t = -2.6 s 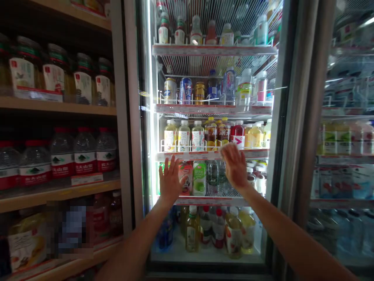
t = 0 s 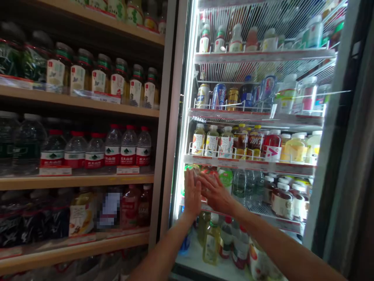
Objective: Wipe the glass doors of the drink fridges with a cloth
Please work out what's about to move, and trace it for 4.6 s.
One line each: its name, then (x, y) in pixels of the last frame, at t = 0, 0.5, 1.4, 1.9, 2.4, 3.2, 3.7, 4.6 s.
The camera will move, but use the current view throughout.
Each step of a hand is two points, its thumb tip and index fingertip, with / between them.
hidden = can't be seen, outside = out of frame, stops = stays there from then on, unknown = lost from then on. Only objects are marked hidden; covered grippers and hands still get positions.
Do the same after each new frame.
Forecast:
small pale cloth: (195, 176) (185, 139) (242, 132) (254, 144) (208, 117) (253, 132) (296, 121) (305, 111)
left hand: (197, 182)/(189, 169) (198, 145)/(196, 134) (239, 139)/(251, 129) (247, 148)/(264, 144) (216, 129)/(219, 116) (247, 140)/(265, 129) (300, 134)/(311, 126) (301, 112)/(313, 106)
right hand: (207, 195)/(195, 188) (262, 173)/(267, 160) (277, 148)/(288, 131) (277, 153)/(287, 136) (277, 152)/(288, 136) (283, 152)/(294, 136) (341, 162)/(362, 144) (337, 135)/(355, 114)

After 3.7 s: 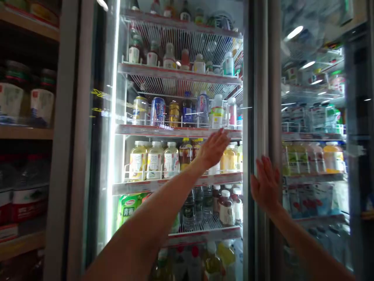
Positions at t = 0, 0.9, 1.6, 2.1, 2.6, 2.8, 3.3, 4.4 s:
small pale cloth: (220, 140) (224, 131) (131, 103) (157, 110) (121, 114) (144, 129) (96, 134) (131, 169)
left hand: (224, 152)/(230, 144) (221, 132)/(229, 127) (140, 107)/(142, 96) (152, 111)/(156, 102) (135, 121)/(136, 109) (138, 131)/(143, 120) (114, 141)/(114, 128) (143, 183)/(144, 170)
right hand: (252, 175)/(259, 160) (244, 153)/(250, 136) (204, 131)/(205, 116) stops

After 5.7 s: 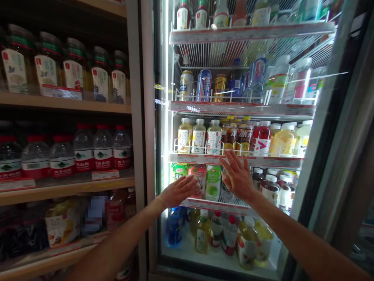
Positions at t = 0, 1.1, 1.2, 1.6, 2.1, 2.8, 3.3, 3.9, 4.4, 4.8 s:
small pale cloth: (191, 186) (223, 131) (228, 135) (237, 129) (220, 119) (318, 111) (275, 126) (247, 145) (270, 156) (231, 170)
left hand: (188, 186)/(199, 184) (223, 147)/(232, 137) (226, 148)/(237, 138) (238, 140)/(246, 121) (216, 148)/(206, 126) (215, 148)/(208, 128) unknown
right hand: (224, 171)/(221, 156) (253, 165)/(256, 149) (254, 165)/(258, 149) (257, 163)/(259, 146) (216, 131)/(213, 119) (292, 120)/(304, 103) (269, 138)/(275, 120) (248, 158)/(247, 144) (265, 170)/(269, 155) (242, 181)/(235, 168)

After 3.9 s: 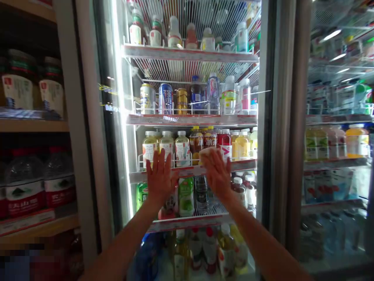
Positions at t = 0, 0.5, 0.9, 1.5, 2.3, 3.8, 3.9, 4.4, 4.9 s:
small pale cloth: (209, 156) (229, 165) (198, 183) (237, 181) (248, 197) (217, 197) (211, 195) (178, 232) (159, 189)
left hand: (178, 171)/(172, 154) (182, 183)/(177, 168) (183, 189)/(179, 172) (185, 212)/(180, 192) (186, 219)/(180, 200) (165, 233)/(157, 215) (162, 234)/(154, 215) (153, 238)/(147, 218) (139, 239)/(129, 217)
right hand: (211, 169)/(207, 156) (228, 178)/(228, 164) (209, 193)/(201, 181) (225, 195)/(230, 180) (238, 210)/(241, 195) (212, 213)/(207, 200) (210, 214)/(205, 201) (186, 230)/(169, 228) (163, 210)/(151, 200)

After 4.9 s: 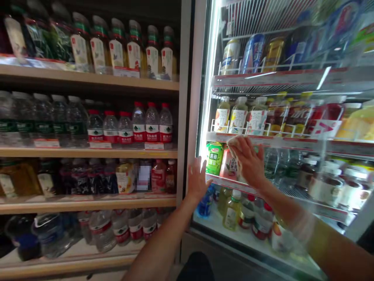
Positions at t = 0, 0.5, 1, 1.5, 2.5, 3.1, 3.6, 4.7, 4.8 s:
small pale cloth: (237, 145) (203, 165) (238, 155) (268, 163) (326, 166) outside outside (340, 145) (298, 153)
left hand: (211, 179)/(206, 161) (199, 179)/(193, 162) (212, 175)/(207, 156) (233, 172)/(232, 154) (263, 182)/(266, 162) (264, 180)/(267, 162) (260, 166)/(259, 148) (257, 161)/(256, 144) (257, 162)/(257, 143)
right hand: (237, 164)/(230, 152) (207, 172)/(195, 164) (242, 165)/(230, 156) (275, 176)/(264, 164) (321, 188)/(312, 172) outside outside (323, 159)/(330, 140) (304, 165)/(298, 148)

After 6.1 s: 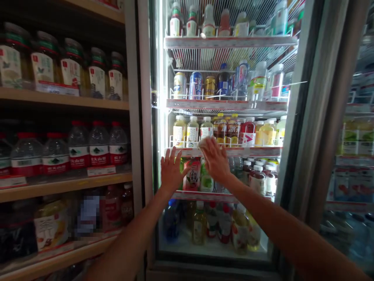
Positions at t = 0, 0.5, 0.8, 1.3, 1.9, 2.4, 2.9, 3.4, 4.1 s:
small pale cloth: (206, 144) (177, 147) (162, 159) (176, 137) (209, 152) (291, 138) (288, 128) (273, 123) (251, 118)
left hand: (188, 167)/(180, 152) (169, 172)/(160, 157) (156, 175)/(147, 160) (156, 171)/(148, 155) (188, 159)/(183, 143) (196, 156)/(191, 141) (196, 155)/(192, 141) (189, 144)/(180, 129) (189, 147)/(182, 131)
right hand: (207, 159)/(201, 146) (180, 160)/(169, 149) (167, 166)/(151, 159) (179, 157)/(169, 145) (214, 160)/(204, 150) (277, 146)/(286, 133) (275, 137)/(282, 124) (264, 132)/(266, 121) (244, 131)/(241, 117)

